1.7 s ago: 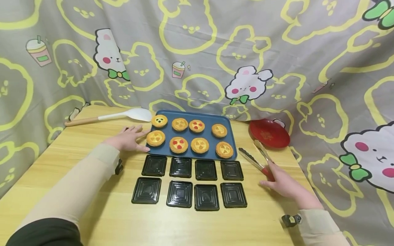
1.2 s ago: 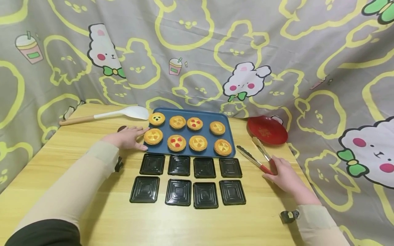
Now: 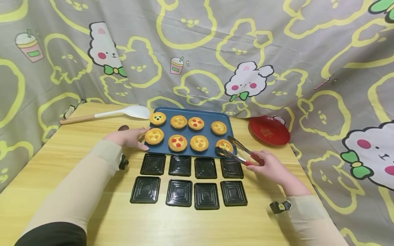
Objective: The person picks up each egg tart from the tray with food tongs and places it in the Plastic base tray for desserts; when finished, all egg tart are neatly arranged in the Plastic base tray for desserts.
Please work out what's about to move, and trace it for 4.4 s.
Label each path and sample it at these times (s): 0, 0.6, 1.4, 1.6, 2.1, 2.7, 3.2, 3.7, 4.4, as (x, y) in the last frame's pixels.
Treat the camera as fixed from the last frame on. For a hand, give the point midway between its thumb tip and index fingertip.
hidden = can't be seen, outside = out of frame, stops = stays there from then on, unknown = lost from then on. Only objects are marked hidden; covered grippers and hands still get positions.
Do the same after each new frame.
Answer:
metal tongs with red handles: (243, 155) (242, 154) (252, 168) (252, 151) (221, 142) (214, 149) (215, 148) (241, 164) (257, 198)
egg tart with yellow fruit: (224, 146) (225, 146) (232, 164) stops
egg tart with yellow fruit: (199, 143) (199, 143) (199, 143) (199, 143) (199, 143) (199, 143) (199, 144) (218, 155) (234, 186)
right hand: (250, 162) (250, 161) (261, 175) (260, 159) (229, 148) (224, 152) (224, 152) (251, 170) (268, 206)

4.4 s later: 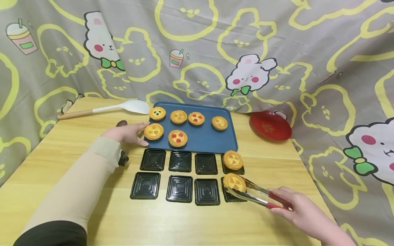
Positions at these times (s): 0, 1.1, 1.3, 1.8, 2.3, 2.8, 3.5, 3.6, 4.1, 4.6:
metal tongs with red handles: (259, 195) (200, 139) (195, 139) (204, 141) (227, 160) (227, 159) (170, 130) (169, 130) (172, 132) (201, 150)
egg tart with red berries: (177, 138) (177, 138) (177, 138) (182, 140) (205, 158) (204, 162) stops
egg tart with yellow fruit: (154, 131) (154, 131) (154, 131) (154, 131) (154, 131) (154, 131) (154, 131) (154, 131) (154, 132) (179, 151)
right hand: (269, 204) (210, 141) (204, 140) (212, 143) (238, 163) (238, 163) (179, 131) (177, 131) (181, 132) (210, 151)

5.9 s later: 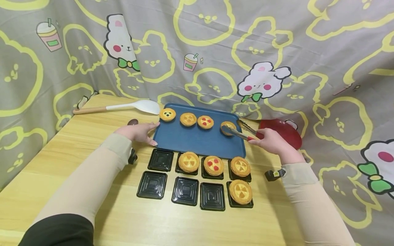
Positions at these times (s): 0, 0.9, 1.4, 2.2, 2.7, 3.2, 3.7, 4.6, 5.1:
metal tongs with red handles: (244, 133) (219, 122) (176, 156) (194, 130) (219, 126) (217, 126) (194, 144) (179, 172) (204, 118)
egg tart with yellow fruit: (228, 128) (202, 115) (158, 157) stops
egg tart with red berries: (205, 122) (205, 122) (205, 122) (205, 122) (205, 122) (205, 122) (169, 139) (151, 184) (151, 184)
right hand: (254, 137) (228, 128) (185, 156) (202, 136) (228, 132) (226, 131) (204, 148) (188, 172) (213, 123)

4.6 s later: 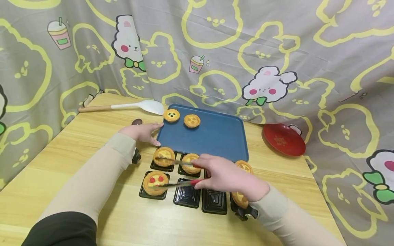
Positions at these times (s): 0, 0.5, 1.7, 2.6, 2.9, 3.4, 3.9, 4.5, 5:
metal tongs with red handles: (183, 174) (209, 120) (216, 139) (213, 194) (216, 159) (186, 115) (179, 121) (195, 116) (229, 160)
egg tart with yellow fruit: (192, 121) (192, 121) (193, 132) (189, 191) stops
egg tart with blueberries: (172, 115) (172, 115) (172, 115) (172, 115) (172, 115) (172, 115) (172, 115) (182, 111) (211, 154)
right hand: (192, 174) (217, 125) (226, 145) (224, 196) (226, 164) (195, 119) (185, 128) (202, 120) (244, 166)

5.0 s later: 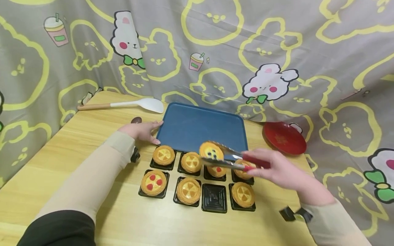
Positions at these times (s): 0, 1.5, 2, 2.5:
metal tongs with red handles: (229, 159) (282, 148) (271, 160) (271, 162)
egg tart with blueberries: (211, 153) (216, 196) stops
right hand: (244, 165) (291, 160) (280, 170) (279, 173)

